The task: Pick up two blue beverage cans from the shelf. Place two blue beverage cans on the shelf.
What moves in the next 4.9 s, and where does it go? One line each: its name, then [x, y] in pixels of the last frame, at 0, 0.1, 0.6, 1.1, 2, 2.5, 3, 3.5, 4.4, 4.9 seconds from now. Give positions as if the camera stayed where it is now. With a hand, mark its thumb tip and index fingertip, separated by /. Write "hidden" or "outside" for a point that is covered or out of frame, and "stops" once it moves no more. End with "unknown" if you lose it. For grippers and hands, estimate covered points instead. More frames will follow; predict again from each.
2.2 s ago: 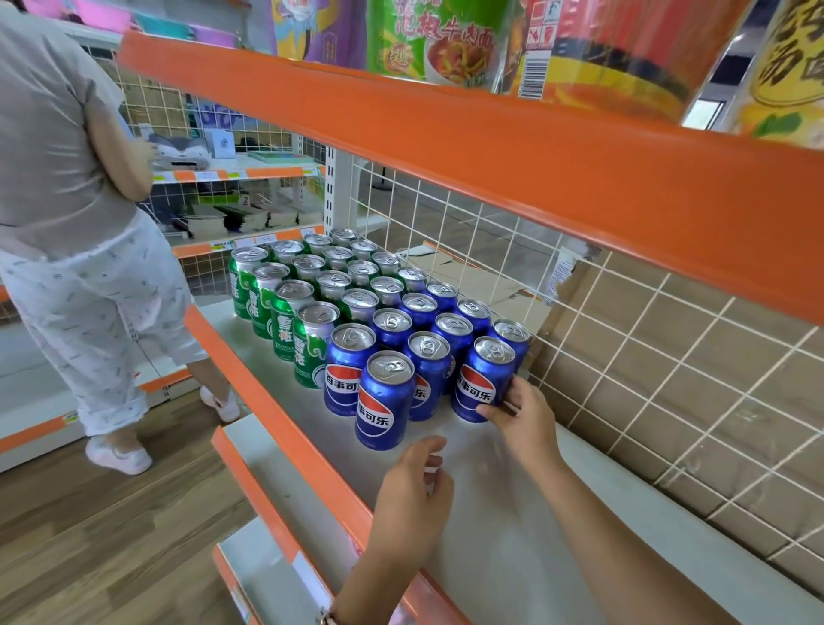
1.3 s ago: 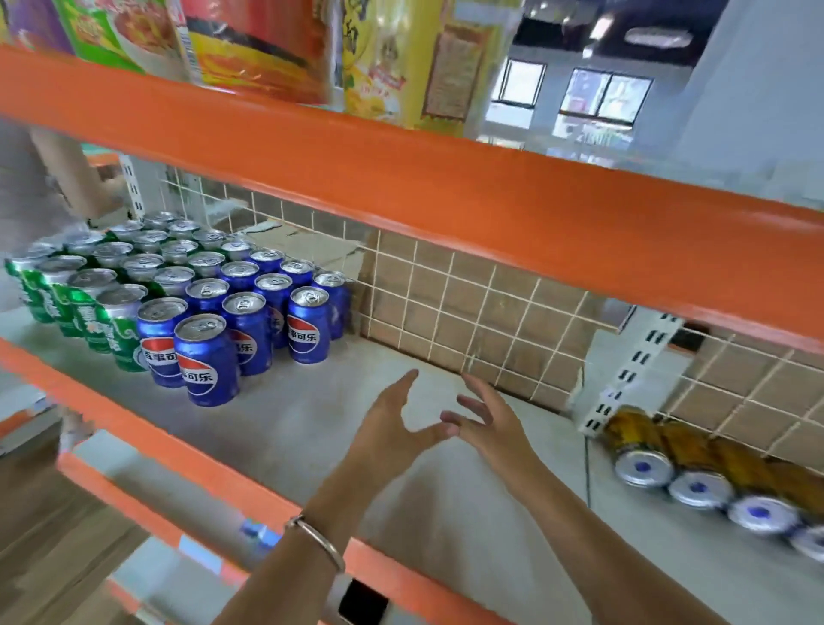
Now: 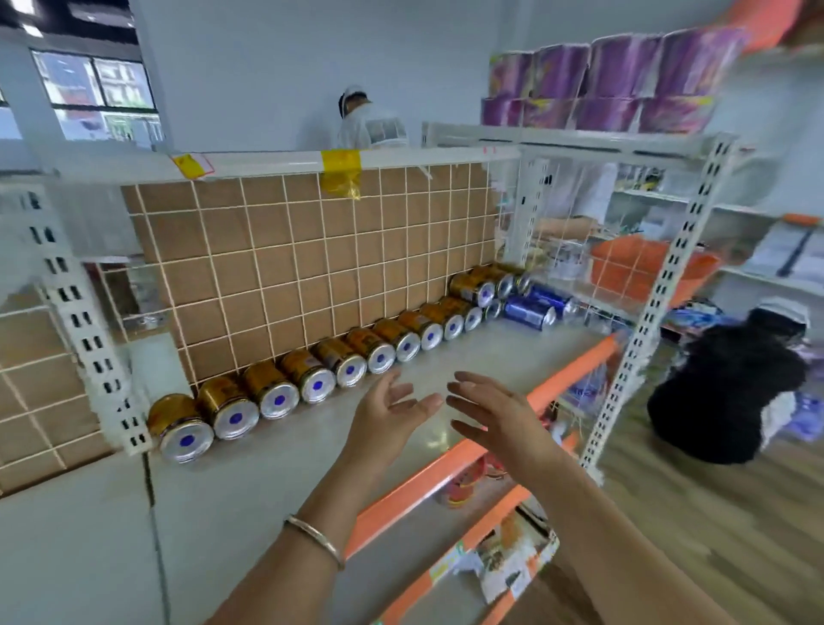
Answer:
blue Pepsi can: [528, 313] [528, 313] [528, 313] [528, 313] [529, 319] [517, 325] [499, 334] [504, 327] [425, 502] outside
blue Pepsi can: [552, 300] [552, 300] [552, 300] [552, 300] [547, 295] [541, 313] [538, 321] [527, 314] [439, 441] outside
left hand: [440, 391]/[404, 361] [487, 376]/[448, 350] [579, 327]/[534, 320] [560, 285]/[547, 298] [543, 301]/[517, 315] [536, 308]/[498, 317] [516, 319]/[489, 320] [519, 317]/[500, 321] [448, 470]/[417, 486] outside
right hand: [460, 388]/[451, 376] [505, 377]/[493, 365] [608, 334]/[593, 330] [582, 290]/[577, 288] [552, 314]/[554, 286] [541, 318]/[538, 315] [534, 326]/[532, 320] [529, 324]/[515, 321] [461, 467]/[428, 457] outside

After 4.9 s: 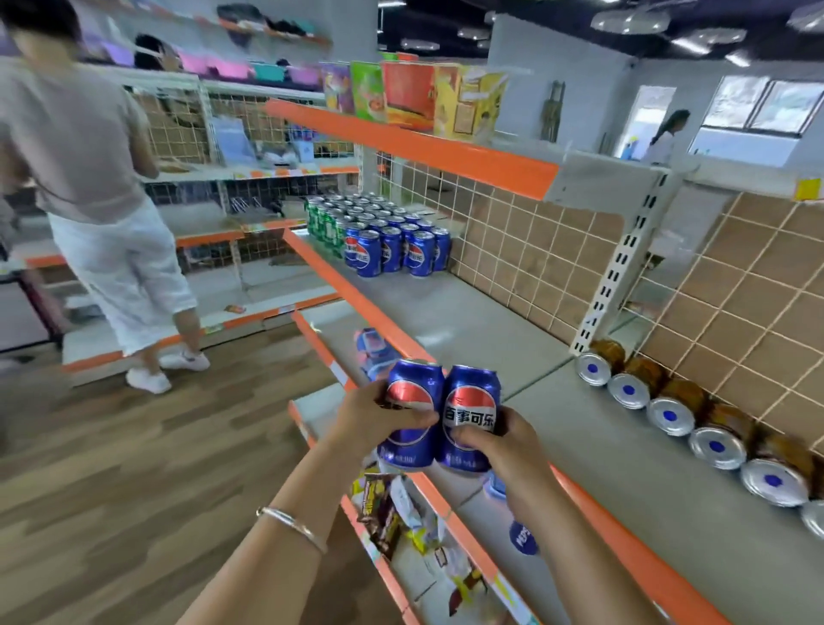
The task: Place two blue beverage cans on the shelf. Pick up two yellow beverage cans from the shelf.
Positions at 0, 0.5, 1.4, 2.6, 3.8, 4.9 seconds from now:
blue Pepsi can: [411, 415] [387, 330] [369, 267] [379, 268] [382, 261] hidden
blue Pepsi can: [469, 419] [429, 329] [399, 267] [407, 258] [399, 244] hidden
left hand: [430, 421]/[416, 397] [407, 330]/[393, 321] [378, 273]/[374, 261] [385, 279]/[371, 264] [377, 275]/[375, 266] [619, 416]/[620, 343]
right hand: [455, 437]/[460, 417] [419, 342]/[420, 331] [384, 276]/[403, 267] [396, 265]/[416, 258] [377, 265]/[398, 250] [602, 407]/[742, 440]

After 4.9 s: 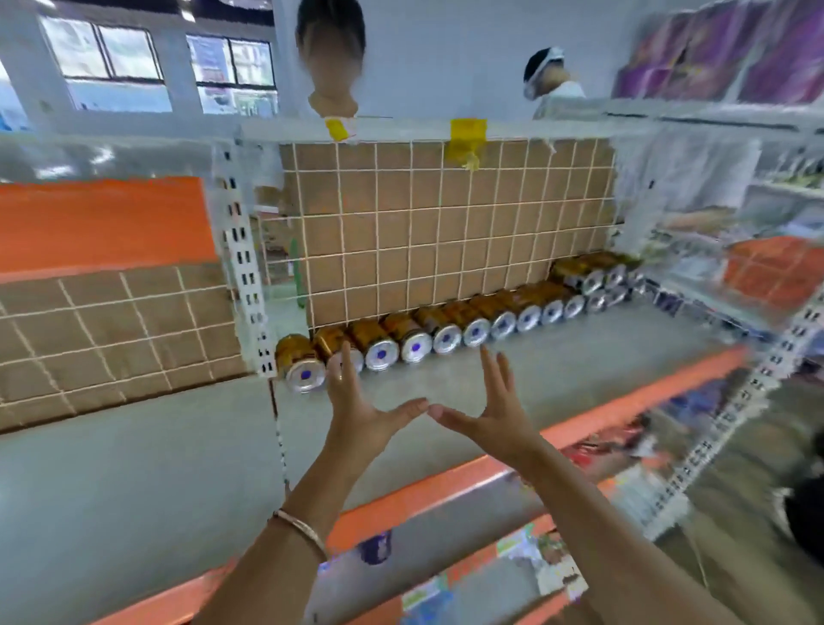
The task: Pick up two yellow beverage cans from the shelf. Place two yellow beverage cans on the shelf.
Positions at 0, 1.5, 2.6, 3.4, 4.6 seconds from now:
gold Red Bull can: [577, 274] [577, 274] [580, 274] [596, 262] [341, 530]
gold Red Bull can: [603, 269] [603, 269] [606, 266] [621, 259] [387, 454]
left hand: [424, 400]/[349, 340] [580, 276]/[580, 284] [594, 264]/[572, 274] [612, 260]/[591, 263] [370, 528]/[355, 515]
right hand: [428, 411]/[481, 339] [623, 289]/[626, 283] [605, 268]/[610, 272] [632, 276]/[606, 268] [413, 474]/[372, 482]

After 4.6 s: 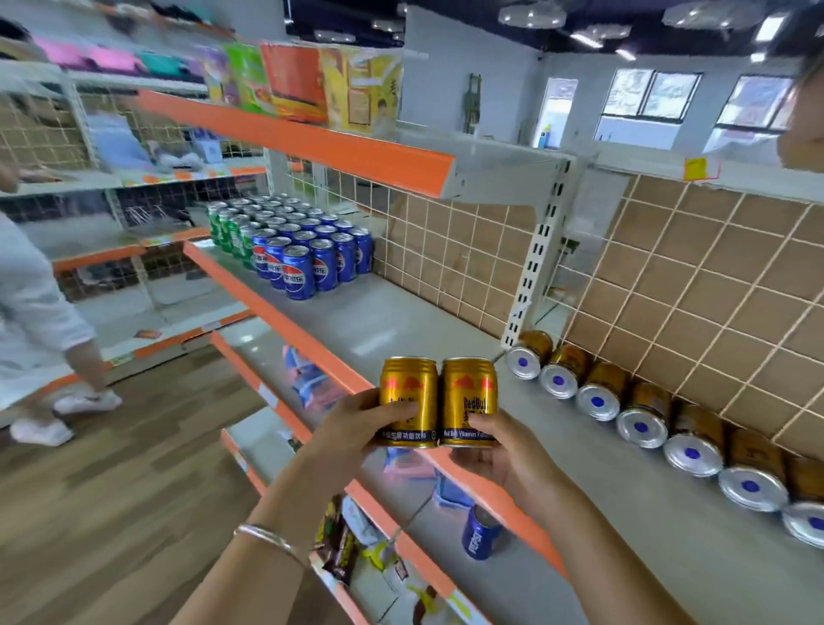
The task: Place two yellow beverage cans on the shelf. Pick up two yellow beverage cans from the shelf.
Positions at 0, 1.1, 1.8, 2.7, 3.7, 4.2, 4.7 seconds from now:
gold Red Bull can: [408, 402] [308, 303] [312, 282] [312, 279] [349, 264] [346, 262] [344, 259]
gold Red Bull can: [469, 402] [346, 292] [368, 281] [369, 260] [372, 252] [372, 252] hidden
left hand: [416, 413]/[418, 402] [323, 307]/[316, 312] [331, 292]/[326, 291] [328, 301]/[325, 284] [319, 304]/[325, 300] [329, 296]/[328, 287] [400, 293]/[407, 290]
right hand: [465, 422]/[452, 414] [350, 290]/[341, 309] [367, 298]/[380, 290] [365, 280]/[382, 272] [345, 287]/[365, 273] [346, 284]/[370, 268] [407, 297]/[436, 293]

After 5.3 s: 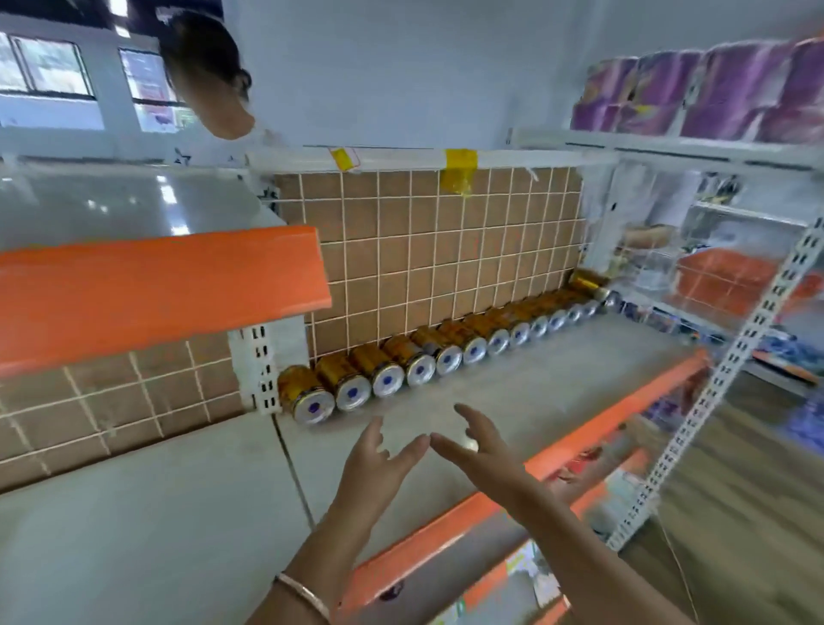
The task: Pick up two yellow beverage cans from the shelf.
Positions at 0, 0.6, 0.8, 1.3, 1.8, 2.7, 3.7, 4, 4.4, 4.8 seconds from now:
gold Red Bull can: [594, 286] [594, 286] [594, 286] [594, 286] [594, 286] [586, 290] [589, 311] [590, 322] [587, 329] [551, 344]
gold Red Bull can: hidden hidden hidden hidden hidden [624, 273] [610, 303] [611, 305] [628, 304] [581, 307]
left hand: [427, 428]/[382, 407] [559, 378]/[511, 361] [565, 345]/[520, 335] [569, 321]/[542, 317] [599, 293]/[597, 299] [595, 271]/[583, 287] [610, 290]/[582, 308] [609, 300]/[577, 316] [603, 314]/[590, 322] [571, 328]/[551, 334]
right hand: [428, 434]/[453, 401] [559, 380]/[579, 366] [567, 345]/[587, 336] [574, 314]/[586, 313] [608, 296]/[613, 287] [614, 269]/[599, 289] [610, 301]/[611, 306] [608, 307]/[611, 313] [627, 308]/[625, 310] [580, 322]/[576, 320]

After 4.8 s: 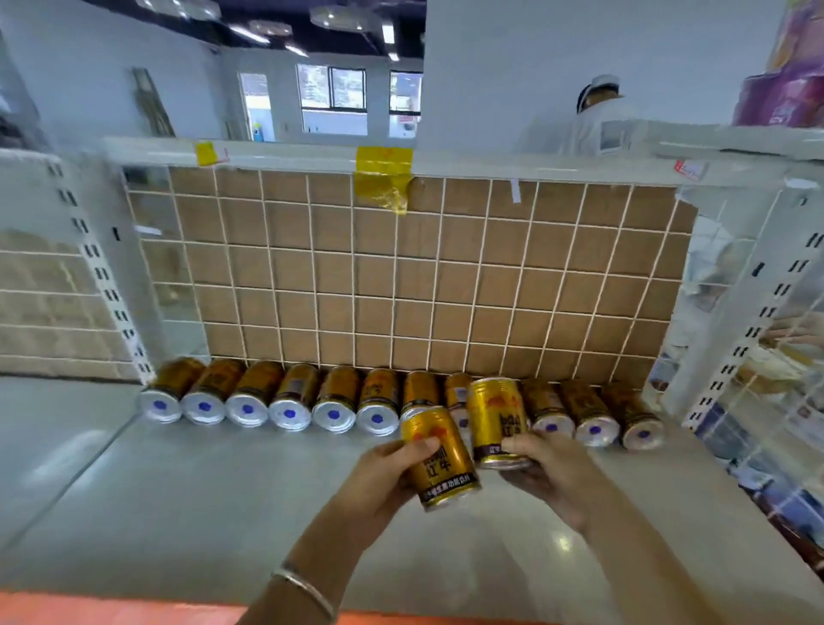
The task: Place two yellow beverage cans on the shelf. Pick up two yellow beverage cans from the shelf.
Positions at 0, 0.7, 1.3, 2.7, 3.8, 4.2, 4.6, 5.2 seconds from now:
gold Red Bull can: [439, 457] outside outside outside outside outside outside outside
gold Red Bull can: [498, 423] outside outside outside outside stops
left hand: [439, 448]/[440, 443] outside outside outside outside outside outside outside
right hand: [501, 445]/[497, 440] outside outside outside outside outside outside outside

